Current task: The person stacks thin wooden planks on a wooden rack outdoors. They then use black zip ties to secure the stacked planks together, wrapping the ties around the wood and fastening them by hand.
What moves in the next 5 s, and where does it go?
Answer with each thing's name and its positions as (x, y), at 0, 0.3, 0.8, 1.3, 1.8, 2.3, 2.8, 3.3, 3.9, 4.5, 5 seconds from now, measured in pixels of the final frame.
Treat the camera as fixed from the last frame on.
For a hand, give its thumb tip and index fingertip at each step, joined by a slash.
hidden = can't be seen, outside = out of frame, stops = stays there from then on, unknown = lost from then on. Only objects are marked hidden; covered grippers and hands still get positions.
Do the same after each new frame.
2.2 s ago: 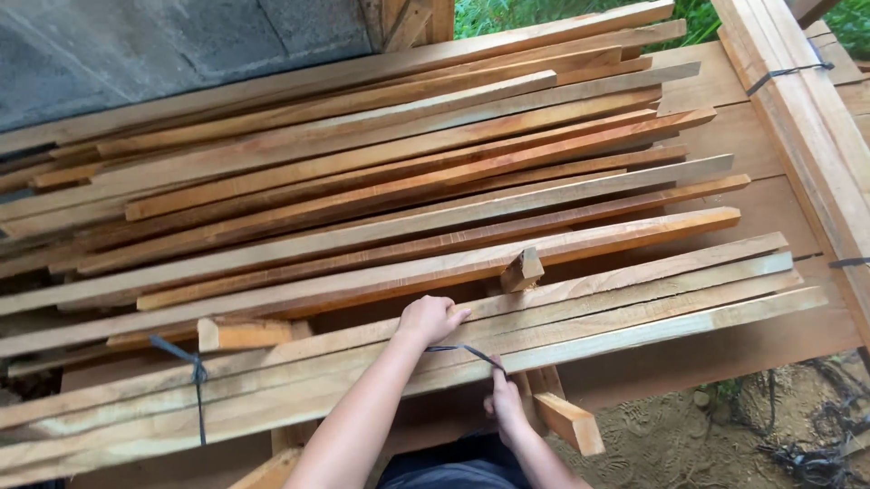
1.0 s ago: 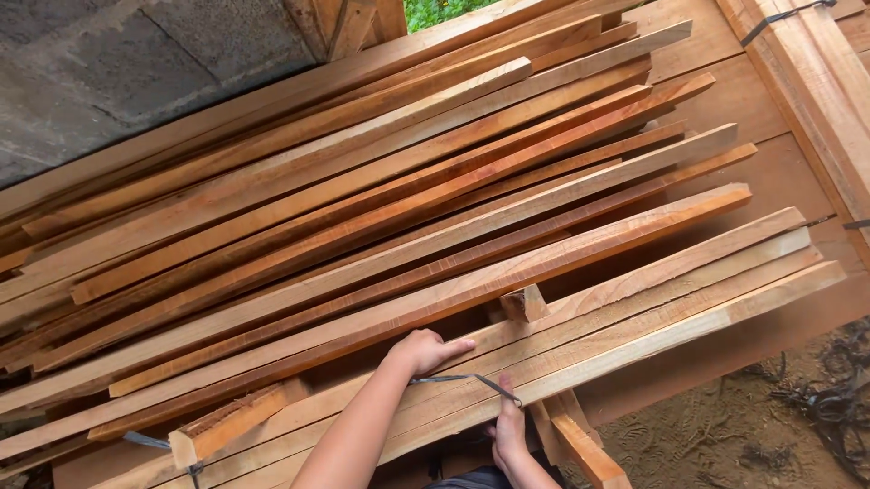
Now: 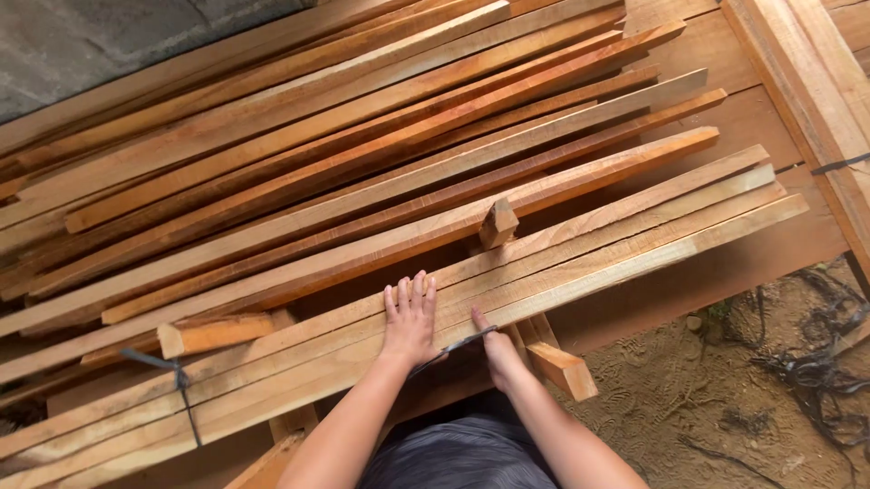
black plastic tie strap: (455, 345) (456, 370) (414, 396) (471, 387) (470, 387) (448, 262) (446, 257) (433, 255) (454, 326) (445, 247) (426, 249)
left hand: (442, 357)/(430, 282) (449, 353)/(432, 278) (447, 353)/(433, 276) (445, 356)/(433, 279) (442, 258)/(422, 293) (448, 269)/(448, 275) (442, 276)/(443, 274) (435, 269)/(439, 268) (435, 266)/(439, 266) (429, 258)/(430, 259) (442, 253)/(439, 272)
right hand: (467, 296)/(479, 326) (476, 367)/(492, 339) (413, 407)/(417, 400) (468, 333)/(463, 333) (472, 333)/(461, 331) (468, 351)/(461, 353) (478, 366)/(479, 375) (477, 373)/(479, 387) (452, 283)/(444, 306) (446, 273)/(432, 261) (429, 274)/(424, 279)

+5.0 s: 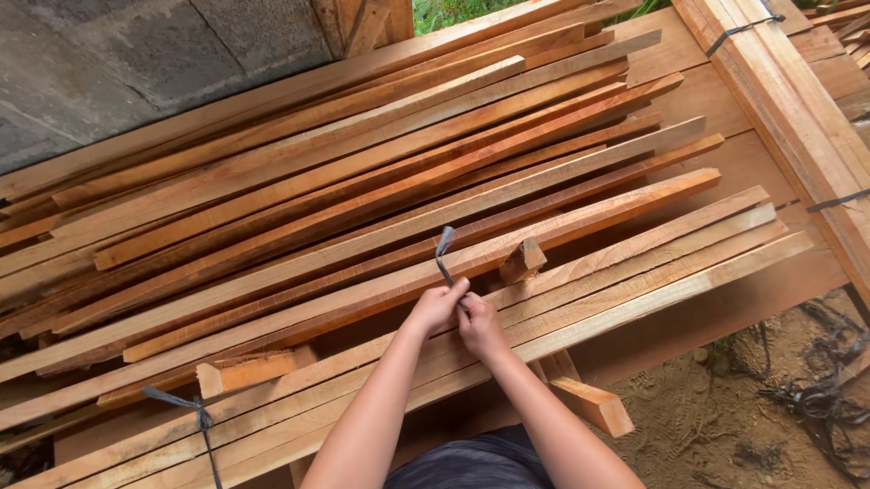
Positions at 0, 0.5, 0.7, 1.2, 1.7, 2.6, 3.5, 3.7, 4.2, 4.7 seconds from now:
black plastic tie strap: (451, 281) (458, 303) (459, 300) (465, 304) stops
bundle of thin wooden planks: (381, 380) (381, 380) (381, 380) (381, 380) (381, 380) (381, 380) (381, 380) (381, 380) (381, 380) (407, 384)
left hand: (467, 285)/(463, 304) (465, 305)/(467, 300) (461, 307)/(463, 301) (466, 311)/(465, 309) (459, 301)/(457, 314) (454, 273)/(464, 287) (458, 281)/(465, 292) (455, 283)/(464, 296) (450, 293)/(455, 309) (453, 295)/(457, 314)
right hand: (457, 306)/(452, 310) (471, 292)/(466, 300) (467, 298)/(479, 299) (475, 318)/(471, 317) (467, 316)/(462, 299) (472, 319)/(470, 324) (472, 317)/(476, 330) (470, 325)/(474, 331) (469, 317)/(474, 315) (475, 315)/(481, 319)

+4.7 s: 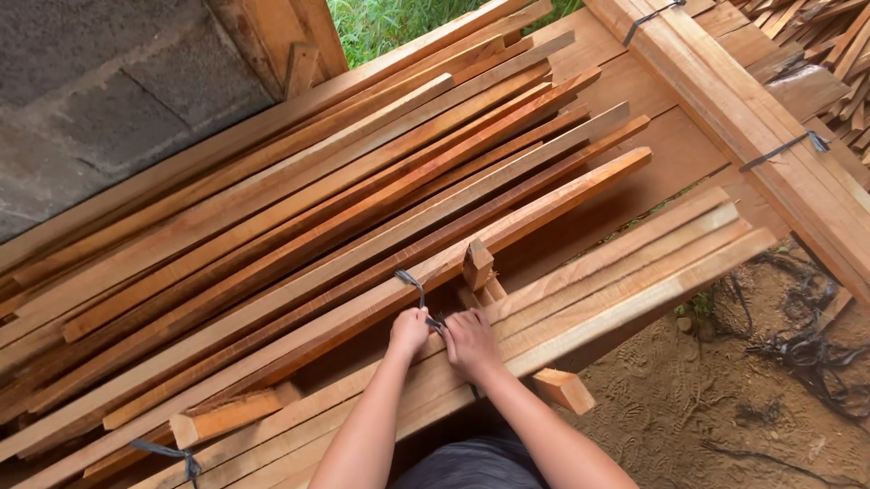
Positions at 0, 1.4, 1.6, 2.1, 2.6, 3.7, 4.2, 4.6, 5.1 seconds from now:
black plastic tie strap: (434, 322) (452, 304) (444, 307) (448, 336) (448, 328) (442, 341) (435, 320) (430, 313) (438, 315)
left hand: (424, 309)/(431, 326) (446, 310)/(454, 320) (441, 318)/(450, 316) (442, 310)/(450, 316) (453, 328)/(454, 330) (438, 308)/(444, 311) (423, 313)/(428, 314) (427, 317)/(431, 314) (430, 325)/(441, 319)
right hand: (440, 327)/(447, 331) (448, 314)/(448, 327) (442, 322)/(444, 334) (447, 346)/(452, 355) (446, 345)/(447, 351) (447, 349)/(447, 352) (439, 319)/(443, 314) (431, 330)/(430, 323) (438, 314)/(436, 326)

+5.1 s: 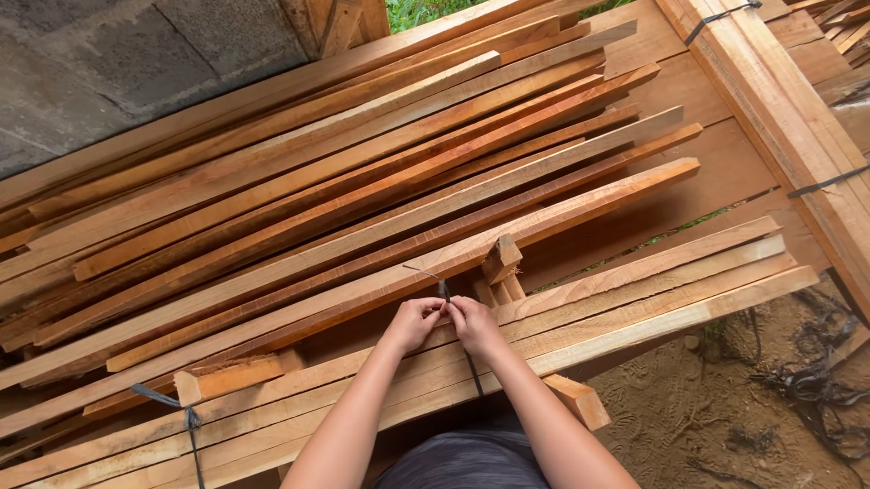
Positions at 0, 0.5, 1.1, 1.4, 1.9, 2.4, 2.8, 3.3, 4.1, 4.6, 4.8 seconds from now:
black plastic tie strap: (447, 306) (457, 303) (460, 298) (460, 300) (456, 305) (456, 305) (458, 300) (459, 313) (453, 293) (455, 322) (454, 323)
left hand: (439, 315)/(449, 310) (447, 317)/(450, 307) (450, 313)/(453, 308) (450, 311)/(451, 309) (454, 304)/(451, 306) (458, 301)/(457, 305) (459, 295)/(457, 299) (457, 288)/(452, 290) (449, 289)/(446, 286) (453, 311)/(453, 310) (456, 310)/(455, 309)
right hand: (448, 305)/(445, 317) (451, 303)/(454, 312) (457, 314)/(449, 303) (457, 308)/(456, 308) (456, 313)/(453, 322) (451, 316)/(456, 314) (460, 316)/(465, 325) (462, 334)/(470, 341) (448, 308)/(452, 296) (448, 292)/(454, 299) (448, 287)/(449, 297)

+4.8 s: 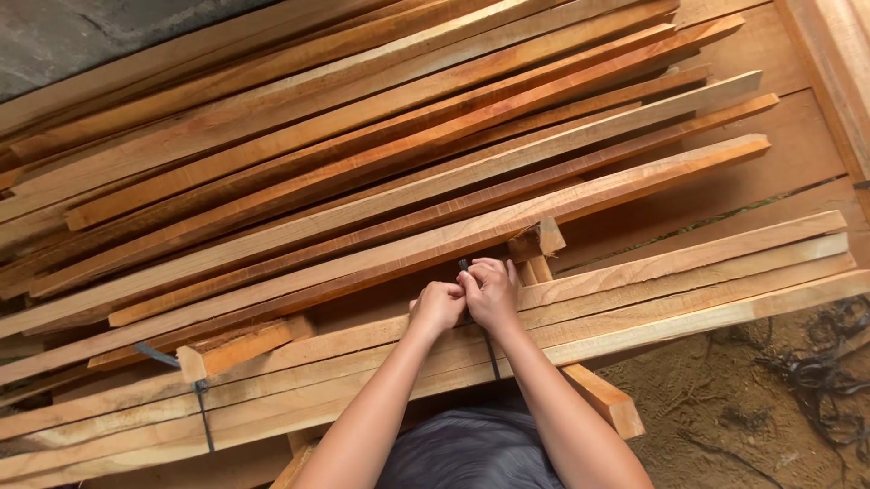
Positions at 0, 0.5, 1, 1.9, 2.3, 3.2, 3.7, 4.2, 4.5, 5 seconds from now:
bundle of thin wooden planks: (387, 374) (387, 374) (368, 390) (370, 375) (371, 384) (356, 383) (355, 382) (350, 389) (367, 390) (333, 455)
left hand: (469, 298)/(468, 296) (438, 304)/(447, 296) (442, 401)/(401, 348) (341, 414)/(353, 404) (337, 398)/(355, 385) (320, 398)/(344, 382) (347, 396)/(366, 392) (366, 426)/(369, 411) (372, 398)/(374, 383) (339, 469)/(352, 454)
right hand: (463, 273)/(463, 285) (462, 293)/(473, 269) (463, 358)/(466, 336) (512, 368)/(495, 374) (519, 356)/(504, 346) (414, 399)/(420, 390) (376, 358)/(411, 319) (374, 374)/(410, 317) (392, 409)/(416, 345) (386, 425)/(415, 372)

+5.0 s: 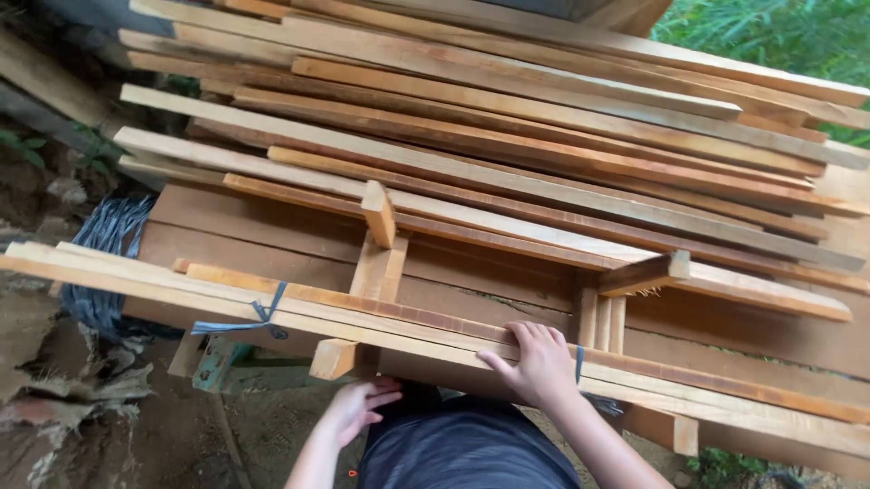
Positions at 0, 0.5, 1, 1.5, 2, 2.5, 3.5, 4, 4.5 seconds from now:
bundle of thin wooden planks: (442, 344) (389, 351) (366, 347) (354, 350) (348, 355) (386, 355) (404, 345) (409, 353) (420, 333)
left hand: (372, 390)/(385, 386) (269, 343)/(295, 324) (283, 347)/(317, 331) (255, 315)/(282, 330) (252, 315)/(259, 322) (252, 378)/(282, 366) (466, 367)/(469, 322) (496, 368)/(467, 334) (460, 317)/(447, 337)
right hand: (478, 352)/(510, 327) (287, 307)/(312, 294) (267, 314)/(281, 308) (263, 297)/(288, 319) (258, 297)/(282, 320) (320, 307)/(333, 310) (462, 327)/(475, 336) (460, 329)/(469, 340) (470, 299)/(492, 308)

